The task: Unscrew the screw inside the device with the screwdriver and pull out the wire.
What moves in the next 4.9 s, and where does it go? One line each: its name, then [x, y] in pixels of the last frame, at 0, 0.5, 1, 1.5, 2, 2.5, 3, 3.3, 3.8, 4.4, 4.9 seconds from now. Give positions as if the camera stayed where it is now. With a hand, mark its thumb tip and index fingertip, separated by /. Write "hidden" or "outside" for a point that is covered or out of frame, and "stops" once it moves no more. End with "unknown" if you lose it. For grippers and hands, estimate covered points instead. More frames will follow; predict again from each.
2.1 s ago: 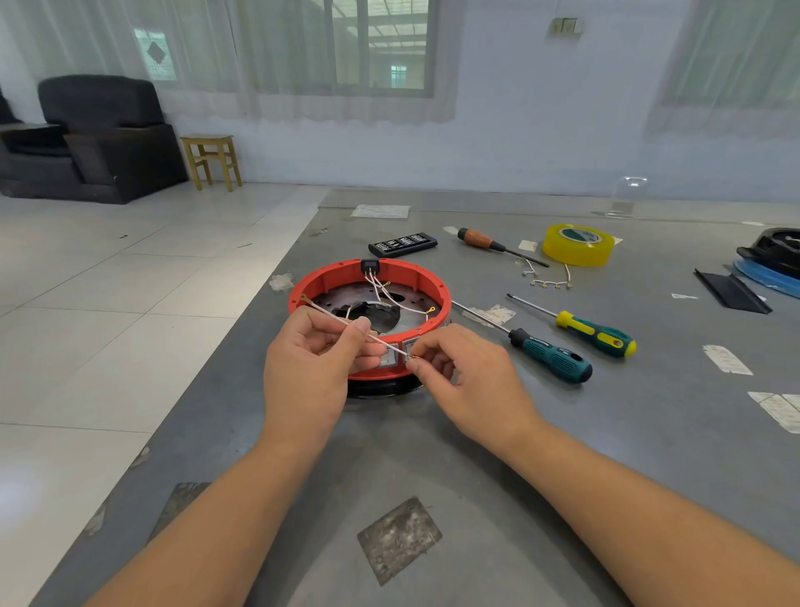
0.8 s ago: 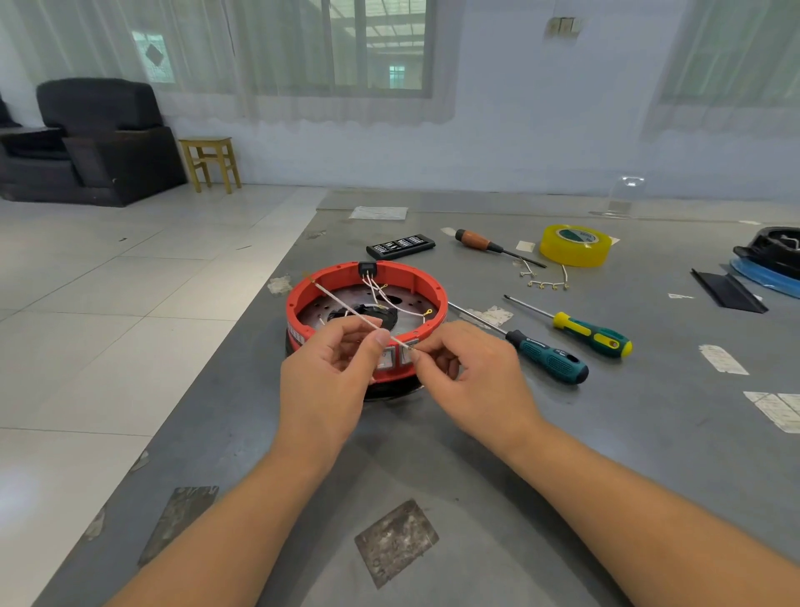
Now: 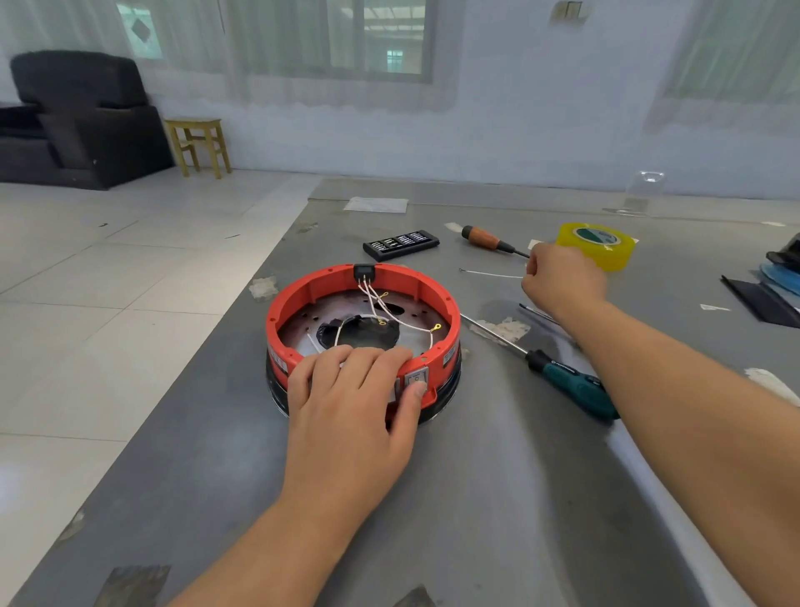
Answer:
round red and black device housing: [362, 334] [361, 333] [361, 333] [361, 334] [362, 341] [363, 324] [368, 269] [368, 273] [373, 266] [341, 250] [337, 246]
long white wire: [494, 274] [488, 275] [484, 274] [515, 266] [521, 279] stops
teal-handled screwdriver: [550, 369] [550, 369] [550, 369] [550, 369] [550, 369] [550, 369] [550, 369] [550, 369] [550, 369] [538, 338] [515, 379]
left hand: [408, 387]/[402, 363] [409, 388]/[403, 364] [410, 389]/[404, 365] [410, 387]/[402, 364] [388, 366]/[384, 338] [296, 349]/[277, 337] [315, 363]/[275, 326] [318, 371]/[297, 323] [335, 356]/[306, 315] [328, 328]/[290, 308] [321, 320]/[288, 304]
right hand: [539, 279]/[532, 274] [528, 284]/[523, 285] [517, 286]/[512, 294] [521, 285]/[524, 289] [435, 310]/[444, 285] [442, 325]/[427, 329] [447, 334]/[463, 279] [453, 330]/[471, 273] [510, 329]/[513, 317] [521, 335]/[511, 323] [488, 349]/[460, 328]

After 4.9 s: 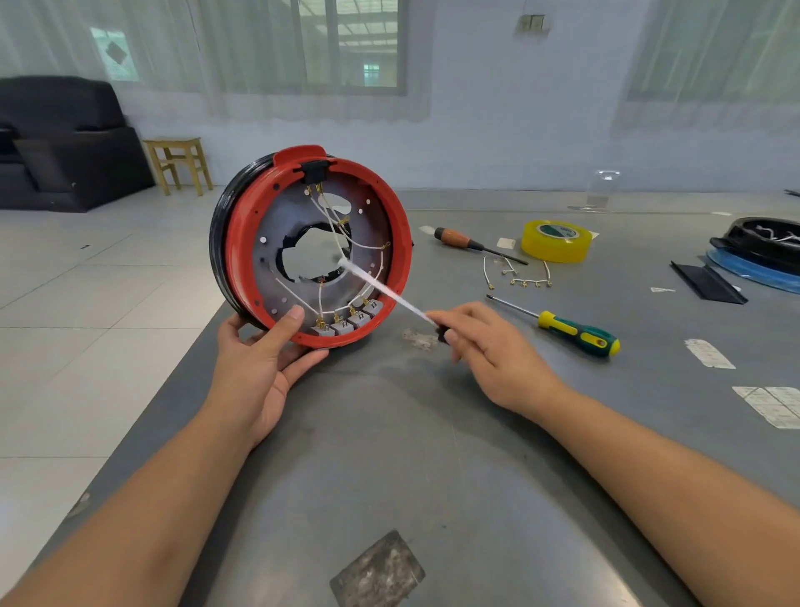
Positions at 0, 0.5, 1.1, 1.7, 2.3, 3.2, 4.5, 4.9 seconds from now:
round red and black device housing: [312, 248] [312, 248] [322, 250] [330, 251] [308, 246] [318, 249] [322, 251] [329, 253]
teal-handled screwdriver: [440, 329] [438, 353] [449, 344] [448, 352] [429, 358] [440, 325] [436, 278] [438, 280]
left hand: [301, 314]/[270, 302] [295, 311]/[271, 296] [301, 321]/[276, 292] [304, 330]/[278, 296] [296, 329]/[277, 301] [300, 323]/[273, 292] [301, 325]/[272, 293] [304, 329]/[278, 294]
right hand: [451, 331]/[427, 315] [440, 357]/[423, 342] [454, 343]/[430, 332] [453, 344]/[427, 344] [434, 359]/[412, 341] [476, 333]/[452, 291] [464, 236]/[498, 224] [466, 235]/[499, 228]

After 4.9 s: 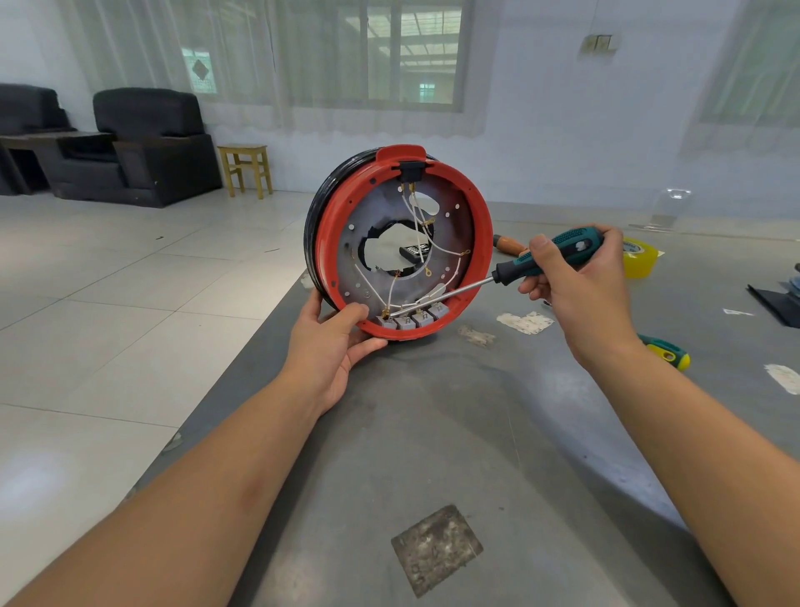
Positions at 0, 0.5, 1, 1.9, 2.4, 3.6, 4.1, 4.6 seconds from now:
round red and black device housing: [399, 244] [389, 242] [385, 241] [367, 238] [366, 237] [440, 251] [443, 252] [406, 245]
teal-handled screwdriver: [509, 272] [504, 273] [504, 279] [569, 286] [533, 311] [523, 336] stops
short white wire: [391, 289] [391, 289] [391, 289] [391, 289] [391, 289] [441, 310] [443, 314] [446, 305]
left hand: [370, 313]/[348, 278] [364, 308]/[339, 280] [361, 306]/[339, 285] [354, 302]/[336, 285] [354, 302]/[336, 286] [400, 314]/[373, 296] [403, 318]/[379, 298] [383, 304]/[352, 293]
right hand: [538, 232]/[571, 228] [534, 238]/[569, 227] [536, 251]/[567, 240] [604, 277]/[622, 282] [559, 307]/[581, 293] [429, 315]/[426, 326] [433, 313]/[431, 325] [451, 310]/[448, 320]

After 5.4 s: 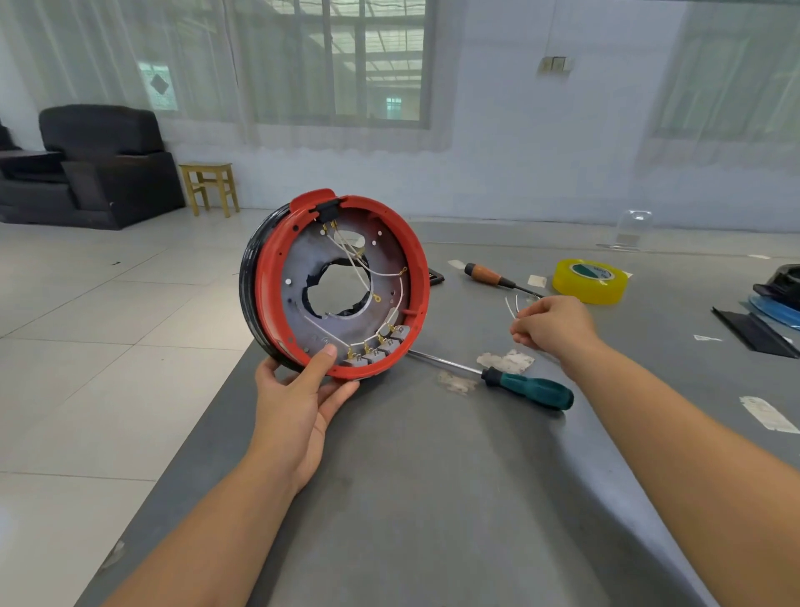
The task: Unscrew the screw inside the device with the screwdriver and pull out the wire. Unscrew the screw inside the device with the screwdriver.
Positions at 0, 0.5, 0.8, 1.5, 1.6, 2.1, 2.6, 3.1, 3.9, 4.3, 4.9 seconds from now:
round red and black device housing: [335, 285] [341, 285] [342, 285] [345, 286] [346, 285] [353, 287] [382, 283] [377, 288] [332, 288] stops
teal-handled screwdriver: [500, 379] [500, 379] [500, 379] [500, 379] [500, 379] [500, 379] [500, 379] [500, 379] [500, 378] [495, 373] [522, 353]
left hand: [332, 345]/[299, 340] [334, 351]/[299, 340] [335, 350]/[301, 339] [337, 351]/[298, 337] [337, 351]/[300, 337] [338, 349]/[311, 338] [324, 338]/[318, 338] [383, 373]/[389, 362] [350, 364]/[359, 365] [348, 362]/[348, 357] [348, 367]/[330, 355]
right hand: [519, 327]/[518, 323] [517, 312]/[524, 307] [527, 303]/[525, 304] [479, 324]/[503, 318] [478, 325]/[503, 316] [456, 311]/[460, 303] [437, 348]/[441, 332] [422, 362]/[427, 350] [519, 393]/[525, 366] [513, 382]/[519, 354] [563, 345]/[577, 339]

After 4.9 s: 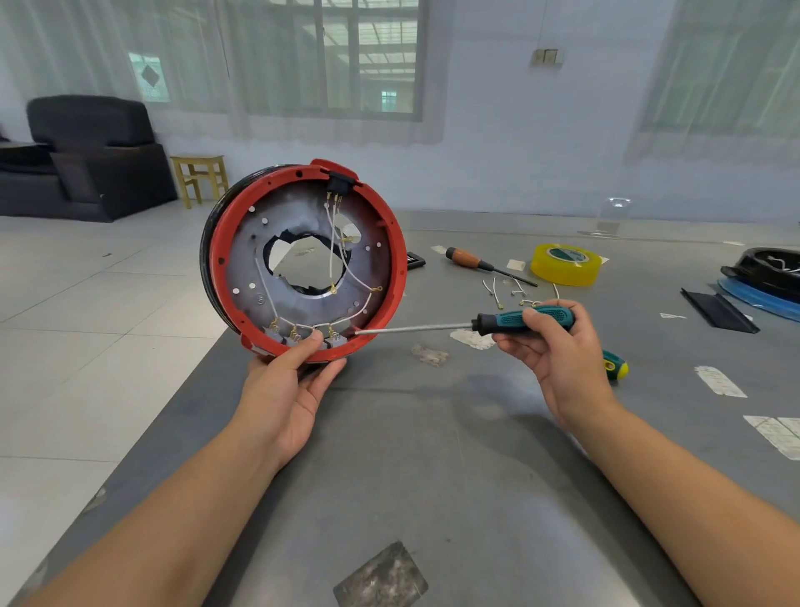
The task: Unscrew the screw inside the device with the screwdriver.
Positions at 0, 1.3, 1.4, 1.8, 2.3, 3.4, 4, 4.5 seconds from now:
round red and black device housing: [305, 262] [348, 266] [348, 267] [336, 268] [346, 267] [304, 264] [329, 263] [321, 261]
teal-handled screwdriver: [488, 324] [479, 323] [480, 323] [473, 320] [474, 311] [447, 333] [424, 350] [451, 327]
left hand: [321, 335]/[307, 326] [338, 345]/[326, 327] [338, 345]/[328, 329] [333, 342]/[327, 334] [338, 345]/[314, 326] [319, 340]/[307, 332] [330, 343]/[317, 332] [320, 337]/[308, 329]
right hand: [523, 314]/[536, 308] [511, 299]/[525, 295] [513, 302]/[525, 294] [507, 308]/[521, 292] [506, 285]/[529, 272] [478, 326]/[510, 303] [447, 357]/[459, 342] [484, 327]/[496, 313]

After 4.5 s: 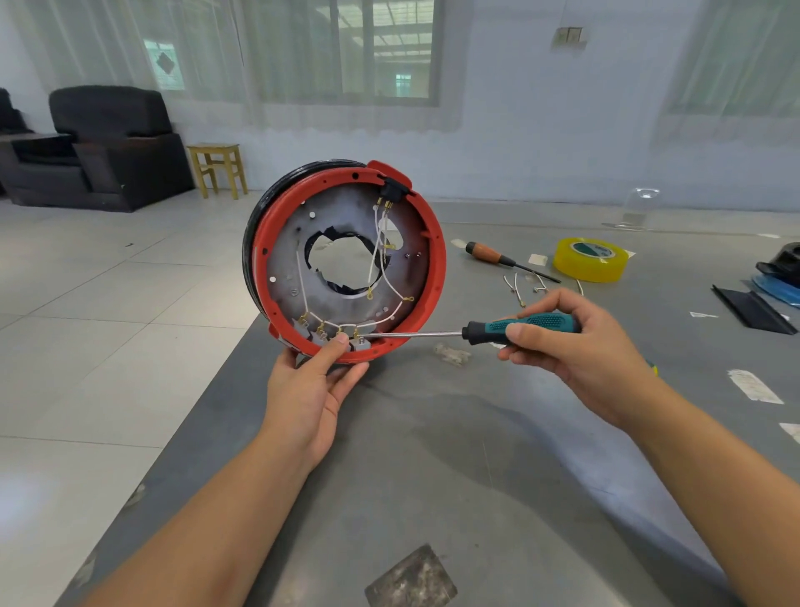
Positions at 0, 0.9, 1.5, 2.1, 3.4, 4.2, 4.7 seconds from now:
round red and black device housing: [345, 262] [368, 262] [376, 266] [377, 269] [393, 273] [381, 270] [385, 271]
teal-handled screwdriver: [479, 333] [489, 368] [482, 360] [476, 370] [480, 368] [480, 371] [489, 373]
left hand: [345, 338]/[332, 329] [348, 343]/[341, 331] [352, 347]/[345, 332] [354, 347]/[347, 336] [361, 349]/[354, 336] stops
right hand: [513, 334]/[525, 318] [484, 368]/[477, 377] [476, 352]/[465, 370] [474, 370]/[463, 371] [477, 362]/[464, 377] [486, 388]/[471, 365] [488, 371]/[471, 367]

